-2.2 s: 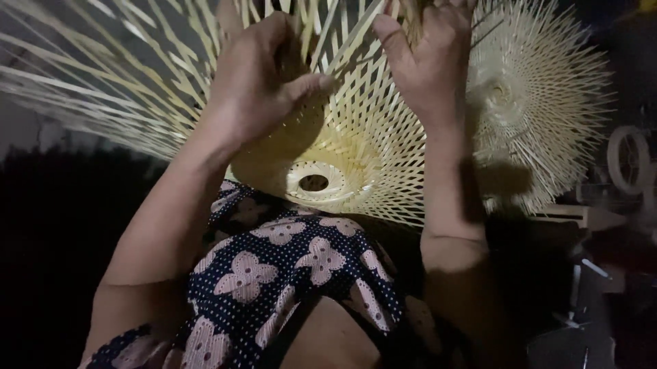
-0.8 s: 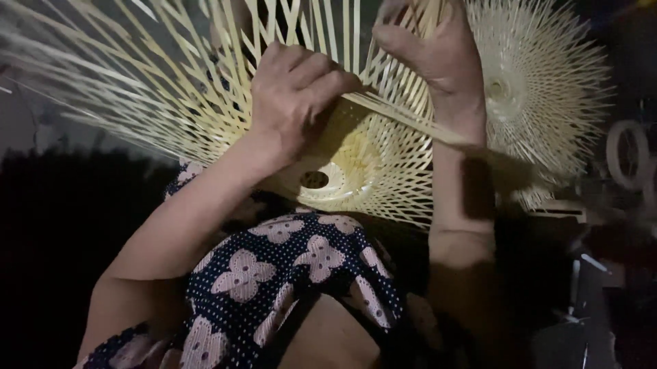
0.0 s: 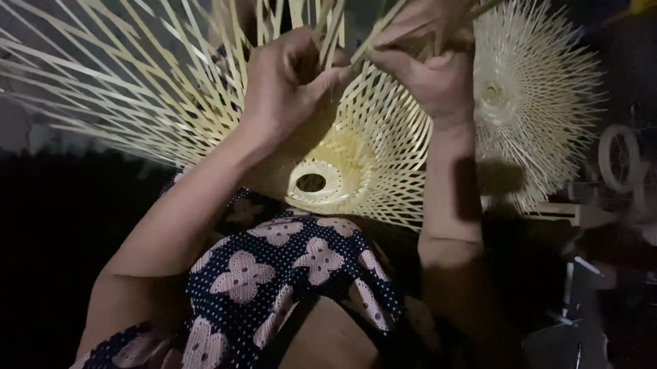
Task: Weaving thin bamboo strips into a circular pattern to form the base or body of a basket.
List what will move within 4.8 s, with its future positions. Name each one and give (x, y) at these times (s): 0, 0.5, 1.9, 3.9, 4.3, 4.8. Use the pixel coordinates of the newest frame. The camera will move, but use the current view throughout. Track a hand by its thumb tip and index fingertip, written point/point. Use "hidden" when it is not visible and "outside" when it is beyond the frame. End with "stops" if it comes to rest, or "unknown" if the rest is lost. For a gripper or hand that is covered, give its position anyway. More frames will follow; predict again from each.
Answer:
partly woven bamboo basket with long loose strips: (320, 138) (320, 137) (325, 139) (352, 81) (300, 121) (310, 123)
left hand: (345, 71)/(335, 65) (361, 92)/(354, 82) (367, 92)/(360, 87) unknown
right hand: (372, 54)/(378, 38) (365, 35)/outside (393, 42)/(396, 13) (407, 13)/(415, 13) (412, 28)/(419, 41) (399, 41)/(399, 44)

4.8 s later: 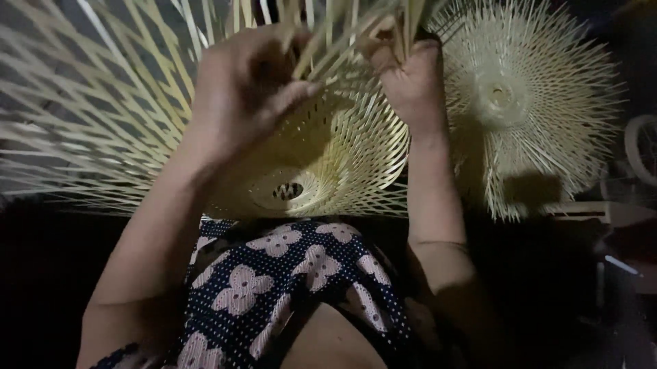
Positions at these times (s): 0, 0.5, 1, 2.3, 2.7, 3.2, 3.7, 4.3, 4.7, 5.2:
partly woven bamboo basket with long loose strips: (300, 135) (306, 146) (297, 140) (299, 142) (302, 143) (303, 151) (297, 142) (307, 144) (314, 151) (303, 141)
left hand: (308, 85)/(294, 58) (328, 102)/(323, 98) (329, 81)/(321, 78) (319, 80)/(309, 82) (317, 84)/(314, 85) (330, 109)/(328, 107) (327, 82)/(314, 78) (328, 110)/(329, 97) (340, 110)/(339, 105) (321, 80)/(311, 81)
right hand: (374, 50)/(378, 53) (356, 63)/(354, 32) (351, 80)/(358, 64) (358, 56)/(365, 46) (369, 33)/(377, 34) (344, 54)/(352, 37) (355, 66)/(367, 51) (351, 40)/(365, 31) (338, 50)/(346, 22) (363, 44)/(363, 26)

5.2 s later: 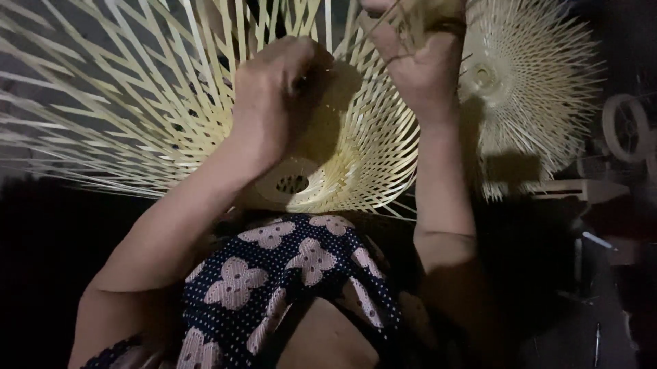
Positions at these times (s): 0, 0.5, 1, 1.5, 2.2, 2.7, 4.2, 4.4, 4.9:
partly woven bamboo basket with long loose strips: (308, 133) (304, 134) (303, 137) (315, 148) (313, 141) (320, 145) (314, 141) (313, 141) (308, 141)
left hand: (329, 69)/(318, 69) (282, 44)/(269, 2) (318, 78)/(303, 50) (356, 99)/(344, 90) (348, 85)/(341, 83) (353, 92)/(343, 92) (340, 77)/(335, 87) (345, 89)/(338, 96) (333, 65)/(322, 66)
right hand: (377, 32)/(377, 13) (388, 22)/(387, 32) (381, 32)/(376, 30) (361, 42)/(362, 29) (377, 18)/(386, 6) (350, 44)/(346, 5) (373, 23)/outside (356, 30)/outside (366, 58)/(373, 46)

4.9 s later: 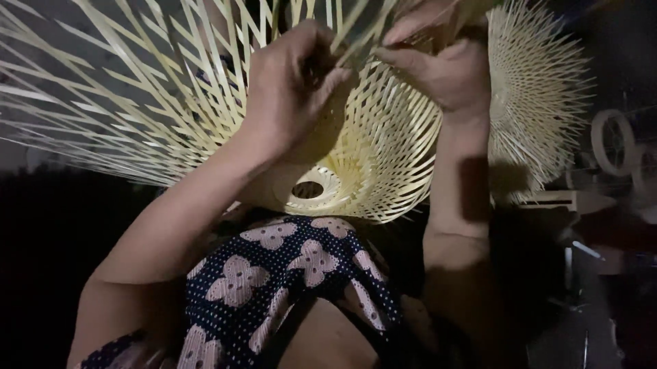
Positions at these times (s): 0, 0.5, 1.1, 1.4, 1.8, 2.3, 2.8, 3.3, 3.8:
partly woven bamboo basket with long loose strips: (318, 138) (325, 139) (325, 141) (326, 142) (334, 150) (330, 139) stops
left hand: (349, 62)/(338, 62) (339, 76)/(335, 63) (344, 81)/(319, 57) (367, 94)/(350, 77) (380, 115)/(367, 100) (354, 74)/(344, 70) (362, 75)/(353, 80) (354, 73)/(337, 64) (363, 90)/(352, 94)
right hand: (383, 57)/(393, 45) (380, 31)/(392, 25) (391, 20)/(392, 29) (391, 34)/outside (370, 44)/outside (396, 26)/(413, 15) (394, 44)/(398, 18) (385, 55)/(394, 44) (381, 20)/outside

